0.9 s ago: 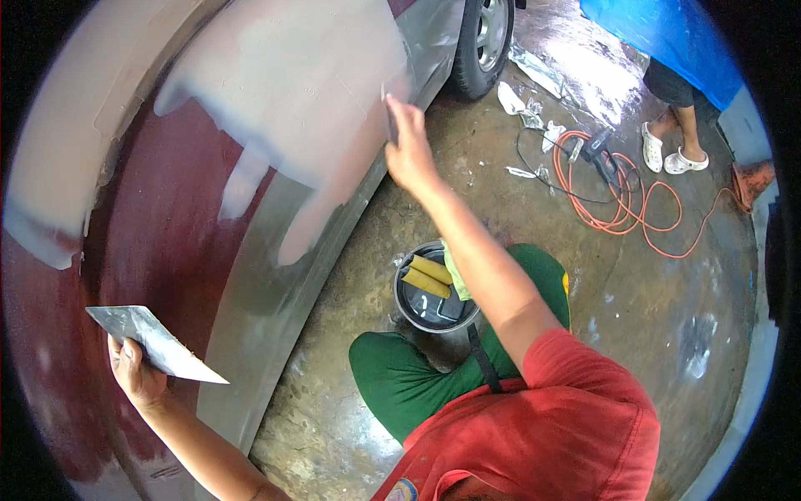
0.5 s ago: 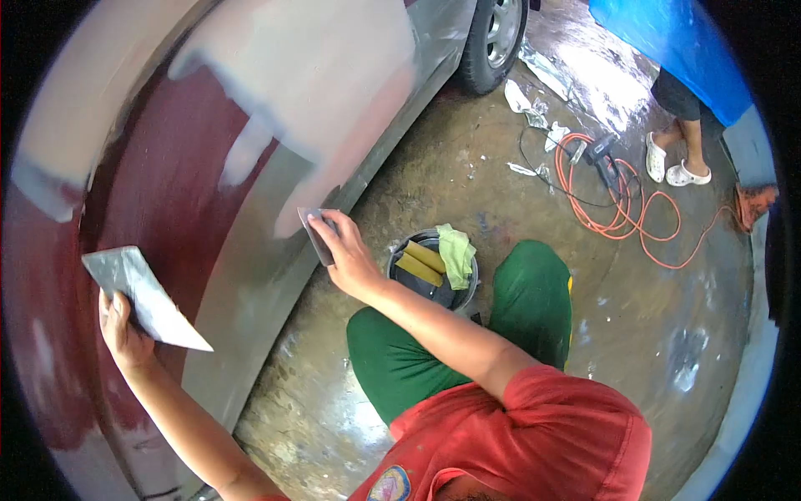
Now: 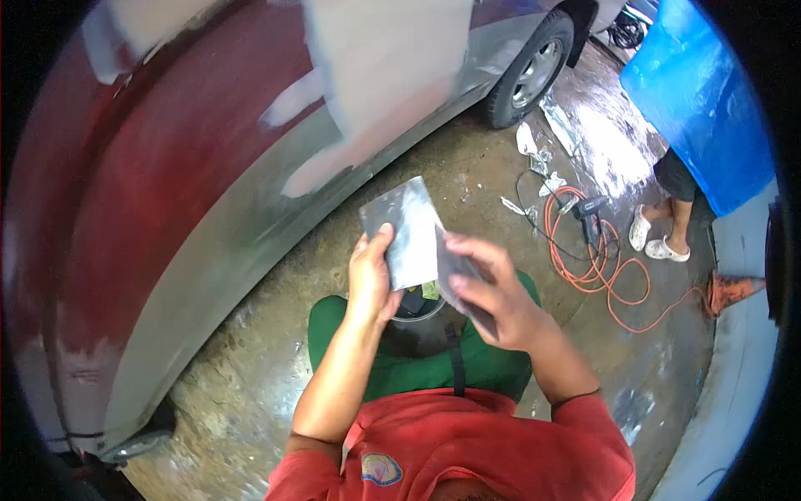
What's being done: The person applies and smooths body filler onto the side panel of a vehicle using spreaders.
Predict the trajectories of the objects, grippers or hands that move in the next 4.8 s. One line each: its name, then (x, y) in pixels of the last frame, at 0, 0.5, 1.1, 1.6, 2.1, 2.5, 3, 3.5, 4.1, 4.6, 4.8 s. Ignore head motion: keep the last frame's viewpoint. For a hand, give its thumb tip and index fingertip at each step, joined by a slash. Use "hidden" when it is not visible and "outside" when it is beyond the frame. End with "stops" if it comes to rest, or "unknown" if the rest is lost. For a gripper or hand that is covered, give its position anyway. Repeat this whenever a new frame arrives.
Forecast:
large metal spreader plate: (405, 233) (364, 251) (269, 354) (291, 348) (295, 338) (299, 345) (295, 340) (291, 347) (356, 251) (408, 229) (426, 230)
small filler spreader with dark grip: (461, 276) (467, 208) (421, 132) (413, 188) (443, 162) (372, 143) (349, 191) (344, 178) (469, 210) (506, 223) (462, 230)
left hand: (389, 224)/(396, 218) (341, 251)/(340, 232) (247, 353)/(250, 340) (255, 348)/(270, 328) (265, 338)/(273, 321) (272, 344)/(277, 329) (265, 339)/(271, 324) (260, 347)/(272, 332) (336, 253)/(339, 242) (395, 226)/(396, 211) (421, 235)/(410, 214)
right hand: (453, 312)/(447, 283) (466, 232)/(468, 208) (417, 150)/(425, 128) (403, 200)/(405, 184) (452, 166)/(444, 149) (352, 172)/(365, 136) (333, 218)/(348, 182) (325, 204)/(341, 170) (472, 235)/(460, 208) (514, 250)/(492, 221) (478, 261)/(451, 233)

